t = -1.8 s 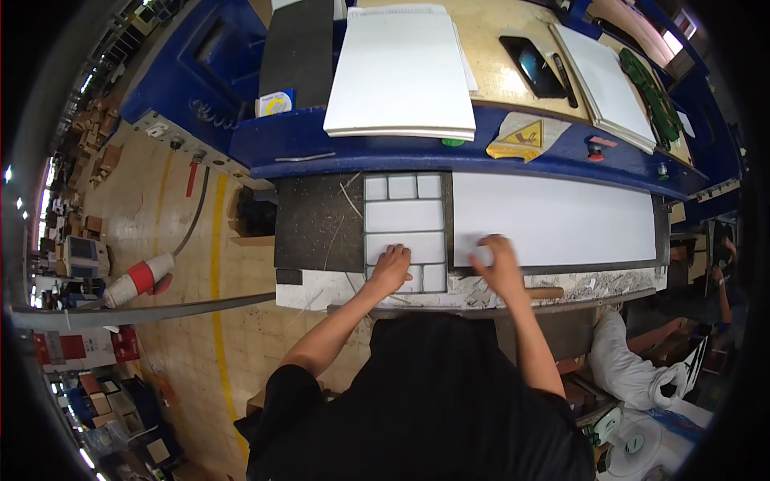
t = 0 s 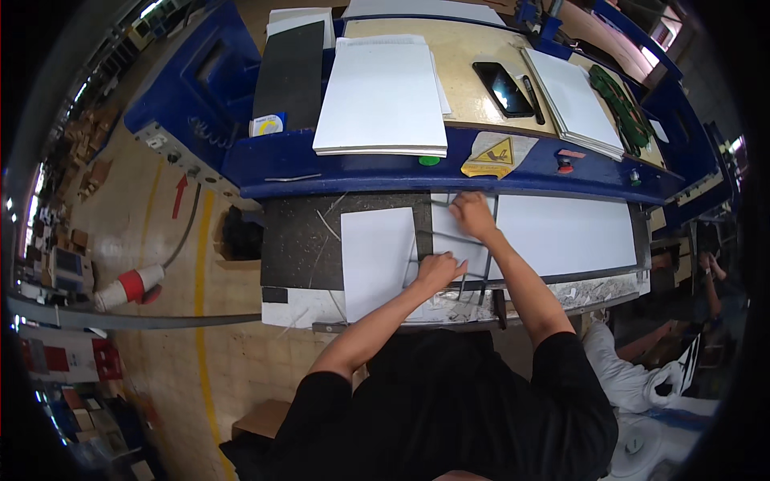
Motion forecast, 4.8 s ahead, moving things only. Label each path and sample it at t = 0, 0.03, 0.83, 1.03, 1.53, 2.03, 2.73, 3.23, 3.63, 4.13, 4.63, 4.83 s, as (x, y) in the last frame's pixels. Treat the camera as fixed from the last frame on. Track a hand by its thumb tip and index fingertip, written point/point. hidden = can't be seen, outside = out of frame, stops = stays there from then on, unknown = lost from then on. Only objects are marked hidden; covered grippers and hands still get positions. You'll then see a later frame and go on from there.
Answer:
green metal grid cutting die: (455, 240) (459, 240) (470, 231) (470, 234) (470, 234) (470, 233) (469, 232) (478, 205) stops
sliding press table with dark cutting board: (457, 253) (457, 253) (457, 253) (457, 253) (457, 253) (457, 253) (457, 253) (467, 246) (486, 221) (484, 224) stops
left hand: (461, 268)/(442, 275) (470, 263)/(451, 270) (434, 290)/(425, 280) (434, 289)/(426, 281) (431, 288)/(423, 281) (429, 291)/(421, 281) (430, 294)/(422, 284) (445, 280)/(441, 277) (460, 248)/(452, 246) (468, 254)/(461, 240) (458, 249)/(453, 235) (458, 262)/(453, 246)
right hand: (444, 215)/(450, 213) (454, 214)/(458, 209) (494, 222)/(494, 205) (495, 221)/(493, 204) (493, 222)/(492, 205) (494, 223)/(492, 206) (492, 225)/(494, 209) (488, 214)/(487, 218) (399, 164)/(400, 169) (521, 257)/(533, 237) (526, 252)/(532, 235) (526, 262)/(533, 245)

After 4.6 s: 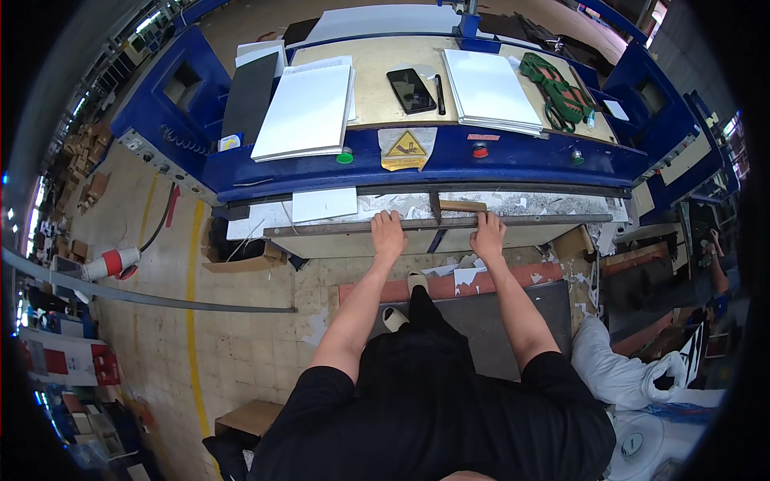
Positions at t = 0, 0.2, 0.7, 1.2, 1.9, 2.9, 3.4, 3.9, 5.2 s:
green metal grid cutting die: (400, 180) (400, 180) (401, 194) (400, 202) (400, 201) (402, 204) (398, 198) (396, 208) (406, 216)
hammer with wooden handle: (455, 206) (455, 206) (455, 206) (455, 206) (442, 249) (467, 293) (483, 293) stops
cut white sheet stack: hidden hidden (399, 211) (399, 211) (399, 211) (399, 211) (399, 211) (399, 230) (375, 243)
sliding press table with dark cutting board: (426, 206) (426, 213) (434, 251) stops
left hand: (401, 232)/(394, 217) (401, 244)/(394, 228) (406, 228)/(399, 218) (399, 251)/(399, 243) (408, 251)/(402, 233) (408, 235)/(397, 233) (413, 229)/(399, 230) (409, 269)/(399, 257) (426, 237)/(412, 248)
right hand: (475, 233)/(480, 214) (476, 242)/(481, 225) (429, 234)/(433, 233) (412, 251)/(412, 247) (444, 278)/(445, 261) (463, 295)/(474, 300) (490, 291)/(498, 275) (434, 226)/(438, 216) (413, 208)/(412, 194)

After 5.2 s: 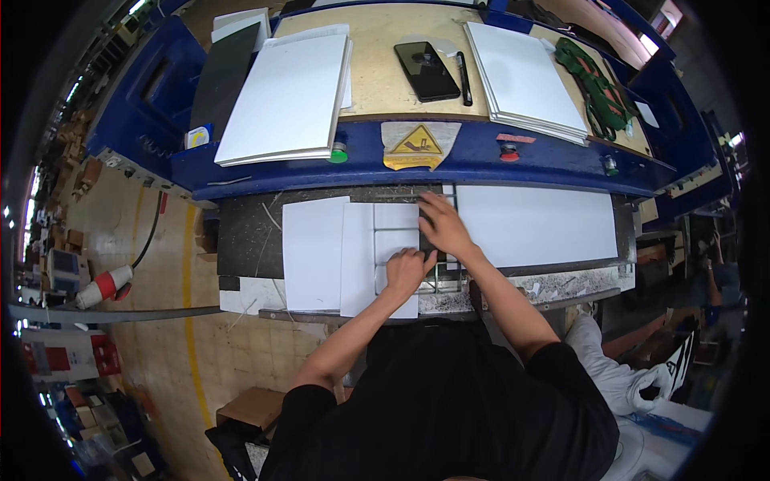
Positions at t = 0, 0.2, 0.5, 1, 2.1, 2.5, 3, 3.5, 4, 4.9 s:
green metal grid cutting die: (416, 240) (460, 232) (488, 219) (501, 213) (498, 218) (499, 216) (498, 218) (500, 218) (501, 218) (498, 211)
left hand: (434, 253)/(419, 263) (476, 241)/(459, 249) (493, 241)/(483, 240) (445, 278)/(433, 262) (450, 274)/(439, 259) (448, 275)/(437, 262) stops
right hand: (422, 222)/(422, 205) (495, 234)/(498, 222) (513, 229)/(517, 221) (499, 201)/(502, 190) (504, 201)/(506, 193) (504, 201)/(506, 193) (502, 204)/(504, 195) stops

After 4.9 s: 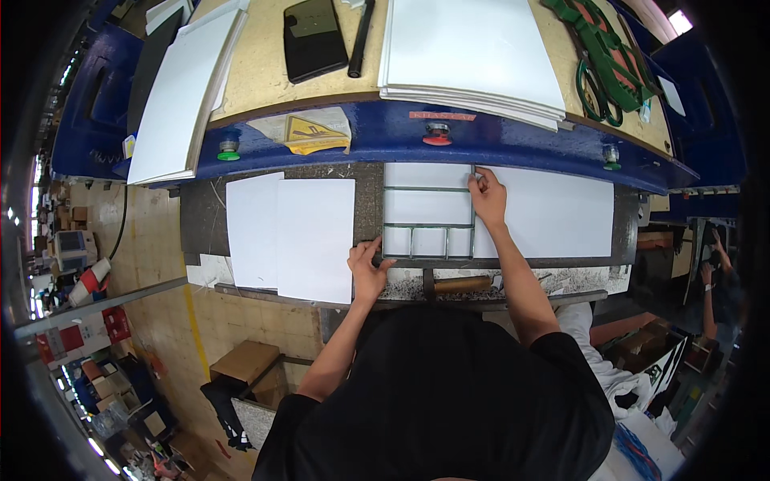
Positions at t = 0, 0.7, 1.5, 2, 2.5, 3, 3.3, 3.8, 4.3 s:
hammer with wooden handle: (452, 285) (452, 285) (452, 285) (452, 285) (452, 285) (444, 280) (476, 285) (503, 293) (509, 289)
sliding press table with dark cutting board: (407, 234) (404, 193) (406, 177) (409, 173) (406, 209) (413, 219) stops
left hand: (392, 261)/(381, 238) (406, 234)/(400, 235) (405, 210)/(398, 213) (404, 213)/(398, 212) (421, 239)/(411, 236) (455, 244)/(433, 216) (450, 229)/(430, 214) (451, 227)/(430, 218) (450, 229)/(428, 228)
right hand: (471, 178)/(476, 171) (634, 166)/(632, 159) (497, 235)/(505, 224) (497, 233)/(504, 215) (483, 241)/(490, 249) (462, 286)/(464, 271) (484, 292)/(490, 280) (490, 303)/(495, 303) (514, 297)/(527, 285)

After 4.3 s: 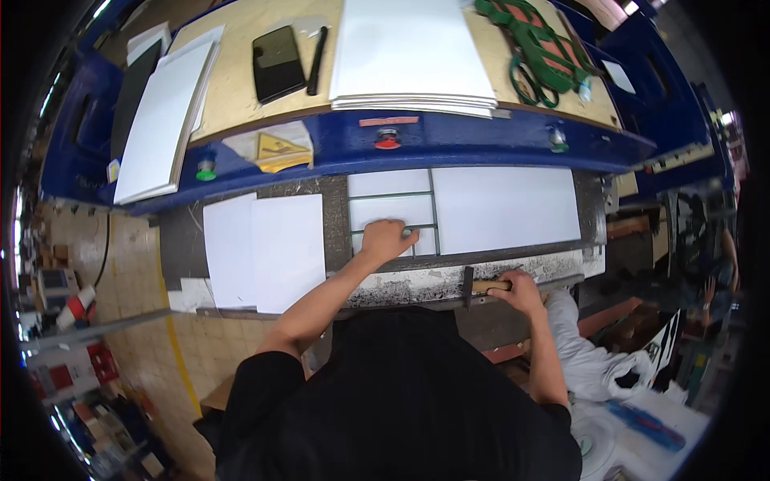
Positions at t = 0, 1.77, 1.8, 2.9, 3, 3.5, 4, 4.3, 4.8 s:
green metal grid cutting die: (392, 208) (373, 240) (378, 242) (476, 205) (476, 204) (474, 204) stops
cut white sheet stack: (392, 210) (361, 245) (363, 248) (428, 238) stops
left hand: (418, 235)/(398, 237) (411, 275)/(384, 277) (415, 272)/(389, 274) (436, 257)/(426, 243) stops
right hand: (490, 294)/(501, 282) (363, 218)/(368, 199) (369, 220)/(371, 197) (501, 215)/(499, 193) stops

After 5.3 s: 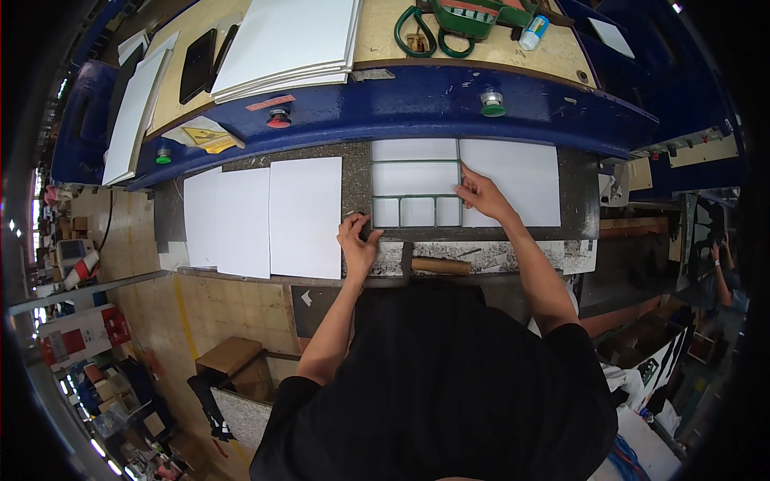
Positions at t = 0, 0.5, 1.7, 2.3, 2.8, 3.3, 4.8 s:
green metal grid cutting die: (416, 178) (416, 179) hidden hidden hidden (411, 144) (419, 178)
sliding press table with dark cutting board: (361, 210) (361, 210) (364, 168) (365, 156) (364, 147) (360, 170) (347, 209)
left hand: (380, 233)/(369, 217) (380, 233)/(369, 217) (388, 188)/(383, 194) (386, 181)/(378, 184) (384, 178)/(377, 177) (383, 205)/(376, 208) (447, 211)/(432, 195)
right hand: (456, 189)/(458, 160) (457, 189)/(459, 161) (505, 96)/(500, 110) (468, 201)/(478, 186) (466, 201)/(476, 179) (471, 225)/(480, 207) (461, 221)/(471, 236)

